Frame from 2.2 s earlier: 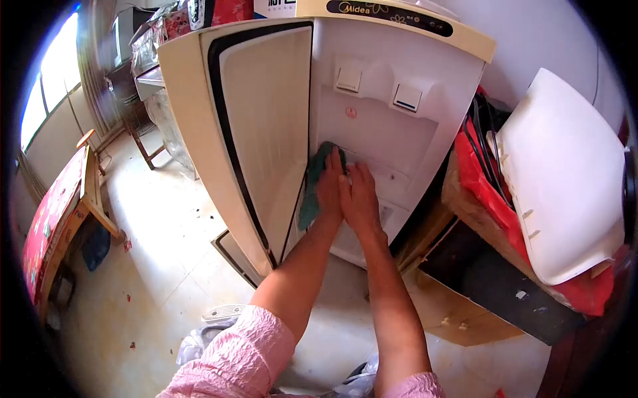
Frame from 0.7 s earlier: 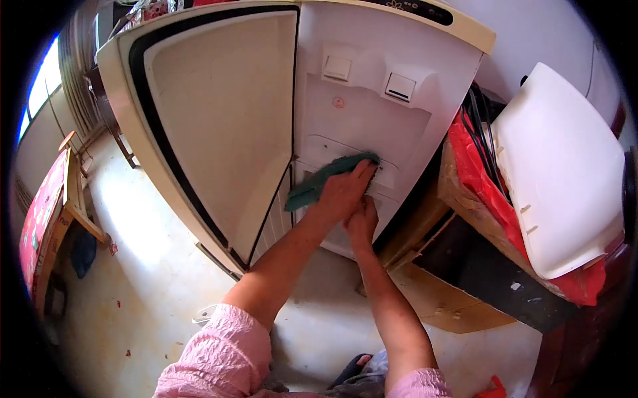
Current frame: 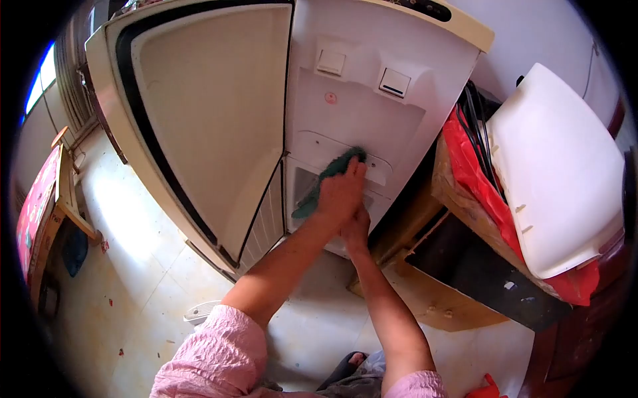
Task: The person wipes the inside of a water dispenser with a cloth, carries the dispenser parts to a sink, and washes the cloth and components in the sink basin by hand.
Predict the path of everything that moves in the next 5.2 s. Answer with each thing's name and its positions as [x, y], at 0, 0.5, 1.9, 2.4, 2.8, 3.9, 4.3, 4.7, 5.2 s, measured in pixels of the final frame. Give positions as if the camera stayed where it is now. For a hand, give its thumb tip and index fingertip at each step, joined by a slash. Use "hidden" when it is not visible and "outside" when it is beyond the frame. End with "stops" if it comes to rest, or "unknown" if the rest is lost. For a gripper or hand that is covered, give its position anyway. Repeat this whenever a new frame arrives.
green cleaning cloth: [329, 177] [344, 175] [298, 157] [306, 166] [300, 167] [309, 229] [294, 178] [272, 218] [286, 202]
large cream dispenser door with black seal: [204, 124] [208, 122] [210, 116] [219, 118] [229, 118] [197, 122] [178, 114] [178, 108] [185, 107]
left hand: [354, 187]/[359, 173] [335, 174]/[341, 157] [305, 187]/[298, 184] [314, 189]/[306, 185] [311, 190]/[300, 180] [298, 231]/[303, 213] [259, 248]/[264, 236] [248, 252]/[252, 239] [240, 251]/[242, 244]
right hand: [341, 204]/[347, 197] [358, 194]/[361, 195] [302, 148]/[302, 134] [307, 153]/[313, 136] [296, 155]/[305, 135] [317, 229]/[306, 224] [282, 183]/[289, 177] [283, 205]/[289, 196] [286, 184]/[291, 171]

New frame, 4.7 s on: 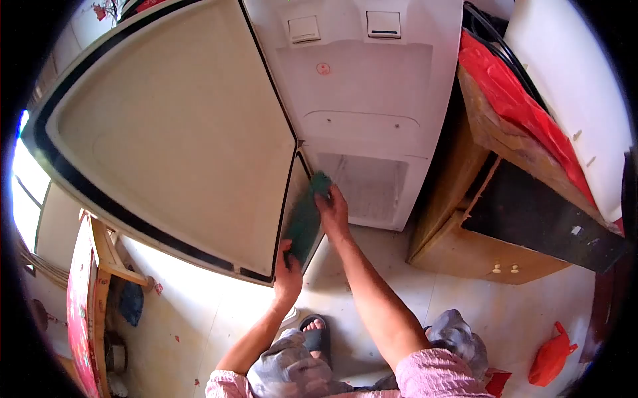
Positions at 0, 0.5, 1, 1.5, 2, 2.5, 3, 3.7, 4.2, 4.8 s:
green cleaning cloth: [307, 214] [313, 195] [325, 185] [273, 173] [261, 251] [289, 151] [243, 150] [257, 227] [331, 82] [368, 154]
large cream dispenser door with black seal: [174, 139] [183, 136] [193, 136] [196, 133] [203, 129] [188, 133] [185, 133] [190, 130] [194, 133] [191, 142]
small ribbed cream dispenser door: [296, 214] [294, 227] [297, 220] [297, 245] [302, 209] [240, 268] stops
left hand: [291, 257]/[291, 243] [283, 259]/[283, 251] [287, 263]/[288, 254] [285, 267]/[281, 251] [289, 266]/[288, 251] [296, 290]/[295, 263] [233, 249]/[188, 230] [215, 297]/[156, 252] [325, 273]/[327, 245] [308, 288]/[308, 263]
right hand: [315, 198]/[319, 186] [307, 176]/[308, 161] [321, 152]/[321, 145] [279, 184]/[276, 175] [264, 226]/[259, 230] [280, 165]/[280, 152] [237, 93]/[244, 77] [240, 247]/[232, 232] [334, 33]/[340, 21] [404, 108]/[414, 101]

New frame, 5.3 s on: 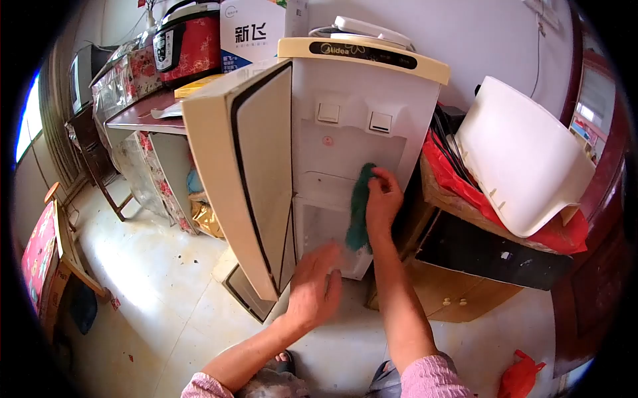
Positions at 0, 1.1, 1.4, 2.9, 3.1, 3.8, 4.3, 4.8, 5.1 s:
green cleaning cloth: [360, 204] [362, 133] [362, 106] [336, 356] [338, 360] [375, 358] [382, 360] [408, 341] [424, 349]
white slotted drip tray: [244, 351] [244, 351] [244, 351] [244, 351] [244, 351] [291, 344] [361, 312] [384, 314] [415, 324]
large cream dispenser door with black seal: [254, 169] [255, 164] [247, 157] [254, 175] stops
left hand: [333, 273]/[336, 248] [366, 129]/[364, 115] [351, 115]/[356, 101] [205, 365]/[210, 371] [215, 362]/[219, 366] [264, 346]/[268, 343] [329, 314]/[329, 307] [364, 327]/[363, 326] [400, 331]/[398, 327]
right hand: [374, 181]/[373, 173] [363, 196]/[357, 191] [357, 195]/[350, 194] [331, 347]/[341, 344] [334, 356]/[338, 352] [373, 346]/[369, 345] [382, 344]/[380, 332] [420, 319]/[406, 326] [435, 328]/[424, 328]

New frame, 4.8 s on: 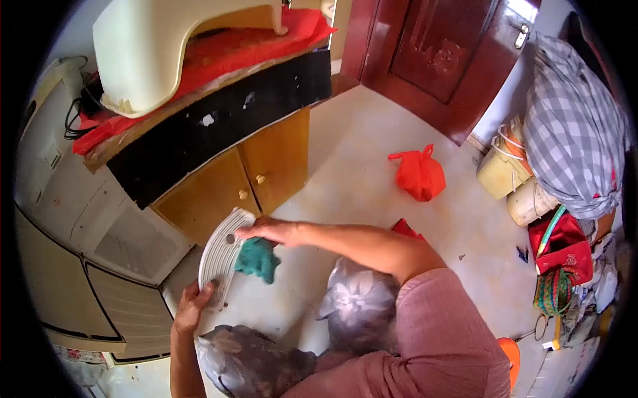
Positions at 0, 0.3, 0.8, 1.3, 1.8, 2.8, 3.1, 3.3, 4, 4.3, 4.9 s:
green cleaning cloth: [258, 259] [287, 245] [309, 220] [339, 234] [414, 72] outside outside outside outside outside outside
white slotted drip tray: [221, 255] [257, 228] [301, 196] [340, 207] [413, 50] outside outside outside outside outside outside
left hand: [213, 287]/[218, 283] [241, 258]/[243, 251] [282, 209]/[278, 218] [293, 254]/[288, 261] [366, 127]/[371, 140] outside outside outside outside outside outside
right hand: [239, 232]/[243, 247] [270, 220]/[267, 227] [308, 192]/[298, 204] [344, 210]/[345, 214] [429, 56]/[412, 66] outside outside outside outside outside outside

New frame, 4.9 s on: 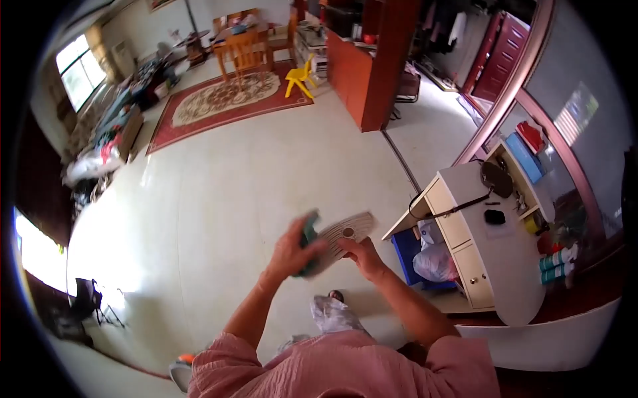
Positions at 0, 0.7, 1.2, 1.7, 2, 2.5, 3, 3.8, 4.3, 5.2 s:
green cleaning cloth: [310, 239] [341, 89] [388, 76] [426, 71] [442, 64] [488, 82] [519, 123] [556, 170] [579, 217] [588, 288]
white slotted drip tray: [339, 241] [336, 105] [394, 72] [440, 69] [458, 77] [483, 96] [520, 132] [557, 182] [566, 213] [575, 297]
left hand: [321, 241]/[311, 212] [339, 88]/[343, 78] [384, 82]/[391, 75] [428, 73]/[427, 71] [447, 62]/[447, 63] [489, 81]/[490, 81] [512, 121]/[519, 123] [559, 171]/[560, 177] [577, 215]/[581, 218] [590, 288]/[589, 293]
right hand: [342, 238]/[336, 233] [348, 96]/[329, 104] [403, 73]/[392, 72] [445, 69]/[441, 69] [464, 74]/[462, 76] [488, 93]/[488, 99] [526, 134]/[524, 134] [561, 181]/[559, 185] [572, 222]/[571, 224] [576, 302]/[575, 303]

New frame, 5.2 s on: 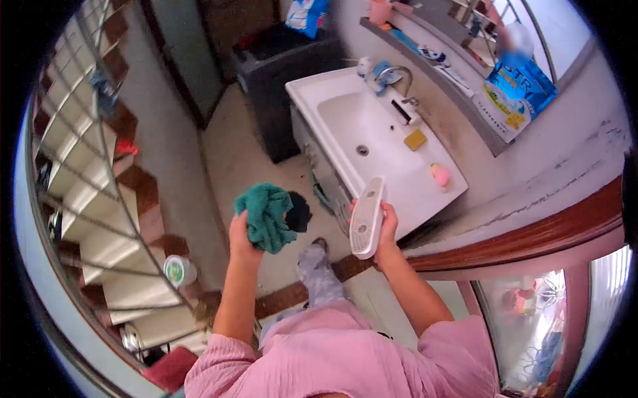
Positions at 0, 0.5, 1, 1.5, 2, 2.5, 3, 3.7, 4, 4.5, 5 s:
green cleaning cloth: [266, 216] [307, 123] [324, 95] [329, 95] [361, 98] [367, 111] [354, 108] [353, 106] [357, 111] [349, 109] [364, 119]
white slotted drip tray: [367, 217] [371, 160] [368, 139] [368, 139] [368, 139] [364, 144] [344, 120] [354, 130] [374, 144] [370, 155] [383, 174]
left hand: [249, 207]/[259, 196] [298, 112]/[309, 112] [324, 86]/[329, 89] [331, 87]/[335, 90] [360, 96]/[363, 98] [366, 109]/[367, 107] [350, 120]/[348, 109] [358, 118]/[366, 109] [351, 103]/[357, 99] [342, 108]/[351, 102] [359, 114]/[358, 114]
right hand: [383, 203]/[358, 200] [370, 148]/[378, 155] [404, 114]/[404, 115] [399, 98]/[398, 99] [373, 113]/[372, 113] [356, 155]/[370, 153] [346, 119]/[348, 126] [356, 148]/[364, 149] [368, 148]/[370, 152] [369, 150]/[369, 157] [382, 178]/[393, 182]

